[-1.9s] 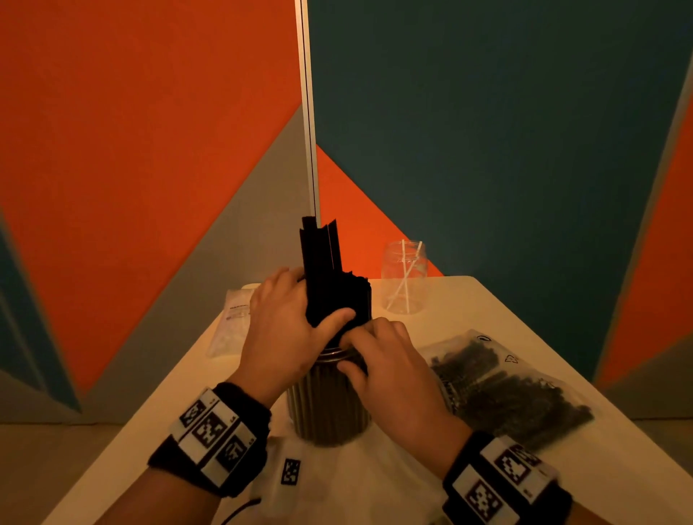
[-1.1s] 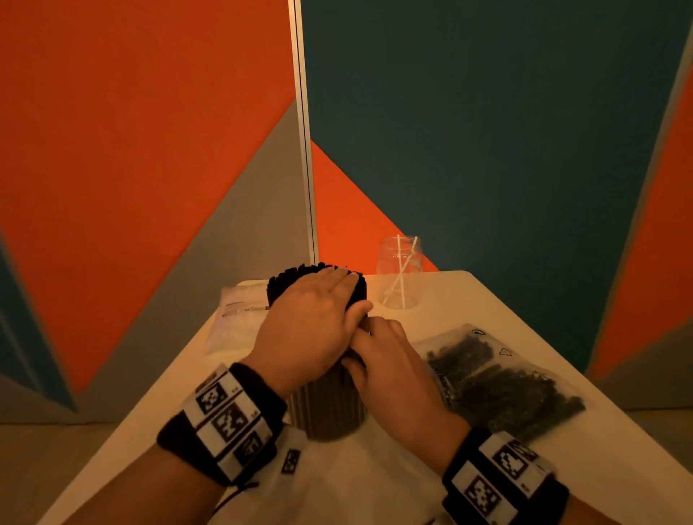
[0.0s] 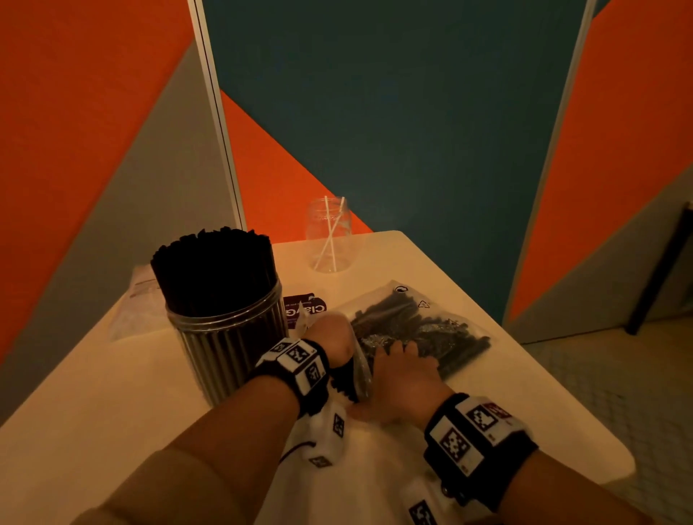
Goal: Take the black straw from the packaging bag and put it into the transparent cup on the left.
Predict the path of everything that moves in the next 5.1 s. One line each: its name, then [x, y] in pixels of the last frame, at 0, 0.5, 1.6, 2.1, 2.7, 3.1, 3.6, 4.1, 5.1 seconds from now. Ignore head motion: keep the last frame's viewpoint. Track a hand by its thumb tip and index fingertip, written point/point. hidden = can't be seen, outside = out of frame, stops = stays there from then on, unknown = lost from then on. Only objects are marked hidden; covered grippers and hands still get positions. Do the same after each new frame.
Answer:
bunch of black straws: hidden [346, 372] [244, 383] [276, 375] [164, 287] [162, 196] [208, 242] [208, 233] hidden
clear plastic bag of black straws: [409, 333] [412, 332] [401, 365] [404, 340] [404, 340] [404, 340] [404, 340] [404, 340] [409, 336]
large transparent cup of black straws: [233, 346] [233, 346] [233, 346] [233, 346] [235, 365] [227, 358] [223, 360] [225, 362] [218, 363]
left hand: [339, 342]/[337, 352] [350, 341]/[344, 347] [215, 431]/[222, 422] [316, 395]/[308, 385] [205, 262]/[205, 259] [213, 190]/[204, 185] [241, 243]/[226, 243] [229, 148]/[194, 87] [332, 369]/[332, 369]
right hand: [346, 412]/[385, 351] [346, 413]/[385, 349] [335, 361]/[360, 306] [301, 237]/[308, 290] [249, 334]/[237, 307] [231, 326]/[238, 308] [232, 310]/[239, 312] [240, 313]/[241, 311] [340, 420]/[375, 351]

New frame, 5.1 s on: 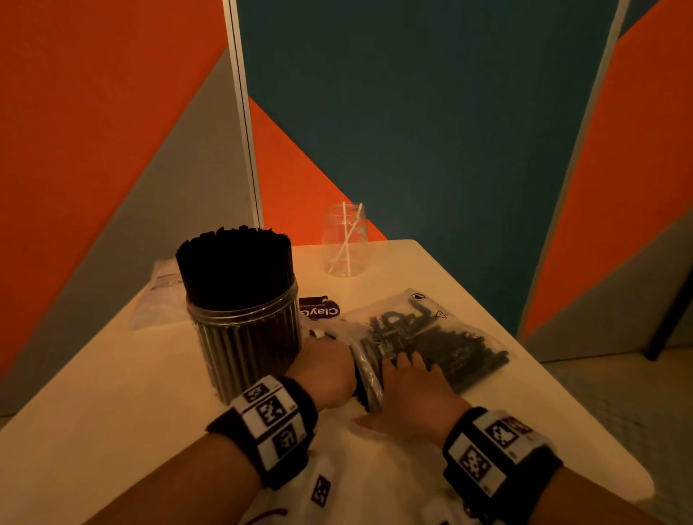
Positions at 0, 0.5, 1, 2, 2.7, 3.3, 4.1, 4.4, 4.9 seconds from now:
bunch of black straws: hidden hidden [363, 354] [319, 376] [232, 320] [167, 194] [217, 198] [222, 212] [233, 219]
clear plastic bag of black straws: [424, 341] [428, 340] [424, 342] [419, 328] stops
large transparent cup of black straws: [247, 344] [247, 344] [247, 344] [247, 344] [247, 344] [228, 353] [240, 350] [249, 348] [256, 349]
left hand: [344, 370]/[344, 370] [368, 359]/[356, 372] [353, 371]/[338, 377] [314, 421]/[311, 411] [268, 323]/[274, 322] [226, 205]/[229, 198] [262, 218]/[261, 229] [260, 231]/[262, 226] [261, 251]/[251, 238]
right hand: [351, 421]/[387, 356] [355, 427]/[388, 362] [351, 425]/[385, 358] [415, 239]/[384, 262] [290, 269]/[286, 277] [236, 323]/[251, 308] [231, 306]/[261, 295] [243, 307]/[268, 280] [246, 301]/[269, 281]

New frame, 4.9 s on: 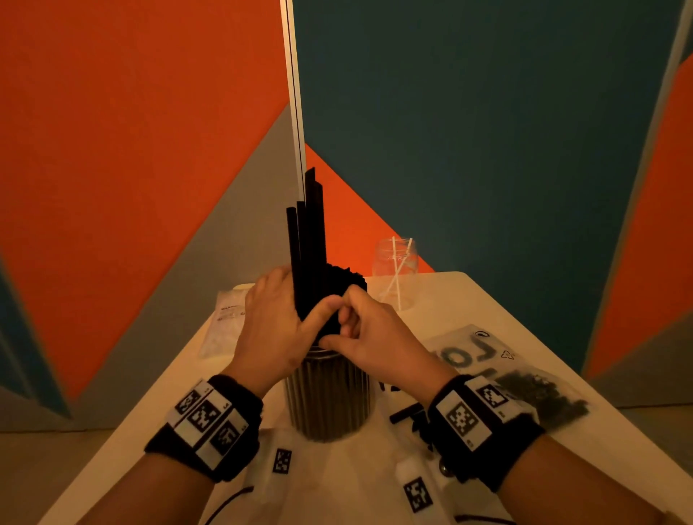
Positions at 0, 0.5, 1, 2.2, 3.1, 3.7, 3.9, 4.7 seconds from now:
bunch of black straws: hidden hidden hidden hidden hidden [428, 428] [429, 403] [347, 421]
clear plastic bag of black straws: [500, 373] [500, 373] [500, 373] [490, 388] [487, 379] [486, 381] [484, 383] [493, 392]
large transparent cup of black straws: [329, 388] [325, 393] [326, 403] [318, 377] stops
left hand: [337, 295]/[324, 280] [343, 177]/[344, 174] [346, 315]/[344, 290] [408, 410]/[404, 416] [450, 417]/[453, 421] [423, 409]/[420, 429] [436, 414]/[420, 427] [348, 456]/[338, 455]
right hand: [319, 340]/[341, 322] [317, 345]/[340, 325] [325, 337]/[341, 324] [436, 463]/[466, 402] [443, 479]/[456, 408] [441, 476]/[454, 414] [445, 476]/[451, 417] [431, 376]/[440, 323]

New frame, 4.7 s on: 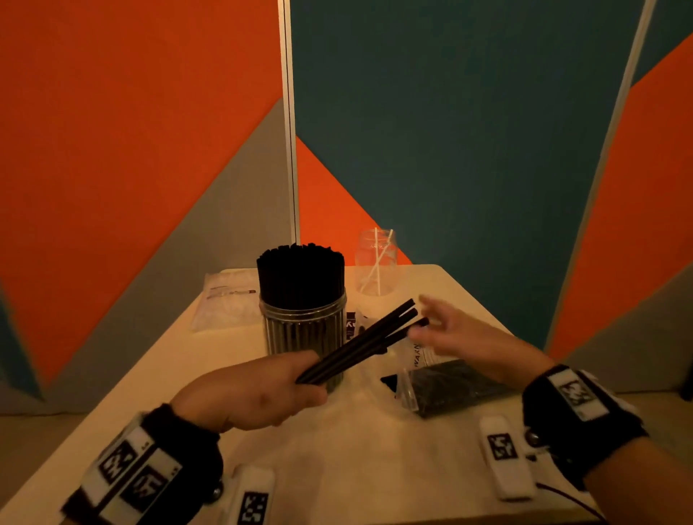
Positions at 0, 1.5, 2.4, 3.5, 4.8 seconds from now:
bunch of black straws: [330, 365] [270, 217] [296, 218] [292, 217] [291, 226]
left hand: [331, 391]/[322, 391] [307, 216]/[312, 215] [317, 220]/[302, 242] [315, 221]/[304, 241] [311, 224]/[309, 252]
right hand: [401, 327]/[412, 295] [306, 313]/[324, 288] [303, 296]/[310, 275] [283, 300]/[301, 271] [314, 302]/[315, 293]

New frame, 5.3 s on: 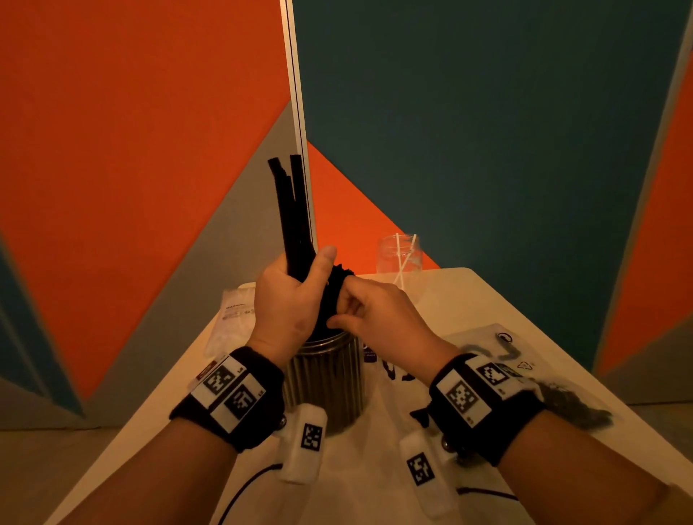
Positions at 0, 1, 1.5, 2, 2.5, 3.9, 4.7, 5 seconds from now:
bunch of black straws: [299, 247] [312, 247] [318, 257] [313, 264] [313, 249] hidden hidden hidden
clear plastic bag of black straws: [512, 363] [512, 363] [512, 363] [512, 363] [512, 363] [512, 363] [503, 379] [498, 371]
left hand: [327, 248]/[318, 272] [337, 258]/[330, 274] [342, 268]/[330, 273] [336, 284]/[327, 282] [324, 196]/[328, 214] [382, 295]/[373, 265] [432, 398]/[433, 412] [445, 412]/[443, 426]
right hand: [329, 323]/[343, 313] [313, 336]/[348, 304] [316, 335]/[339, 303] [323, 327]/[340, 310] [321, 330]/[340, 310] [345, 329]/[363, 303] [448, 464]/[463, 404] [454, 472]/[462, 399]

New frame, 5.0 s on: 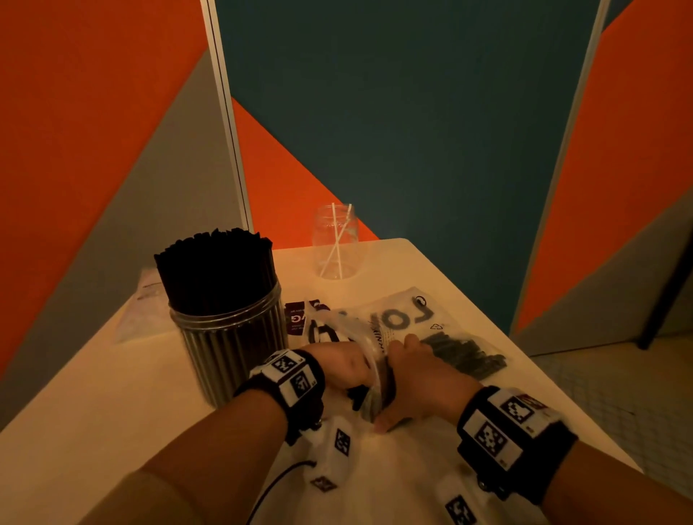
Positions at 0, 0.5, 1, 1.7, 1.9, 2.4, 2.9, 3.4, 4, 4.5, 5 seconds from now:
bunch of black straws: hidden [347, 364] [244, 333] [275, 345] [234, 343] [160, 312] [177, 288] [140, 282] [209, 190] [238, 232] [209, 245]
clear plastic bag of black straws: [415, 334] [407, 343] [407, 364] [384, 366] stops
large transparent cup of black straws: [232, 347] [232, 347] [232, 347] [232, 347] [232, 347] [232, 347] [234, 351] [234, 349] [246, 340] [253, 340] [244, 348]
left hand: [369, 378]/[365, 390] [336, 372]/[331, 372] [223, 349]/[214, 355] [310, 337]/[313, 346] [266, 326]/[271, 337] [182, 283]/[186, 279] [232, 301]/[179, 246] [165, 258]/[167, 262] [248, 175]/[254, 183] [261, 214]/[256, 239] [235, 234]/[236, 237]
right hand: [374, 432]/[387, 363] [369, 426]/[381, 356] [346, 384]/[367, 343] [288, 178]/[268, 213] [292, 245]/[239, 225] [266, 249]/[243, 216] [246, 280]/[249, 234] [249, 274]/[253, 246] [247, 276]/[237, 260] [256, 272]/[249, 252] [250, 284]/[242, 246]

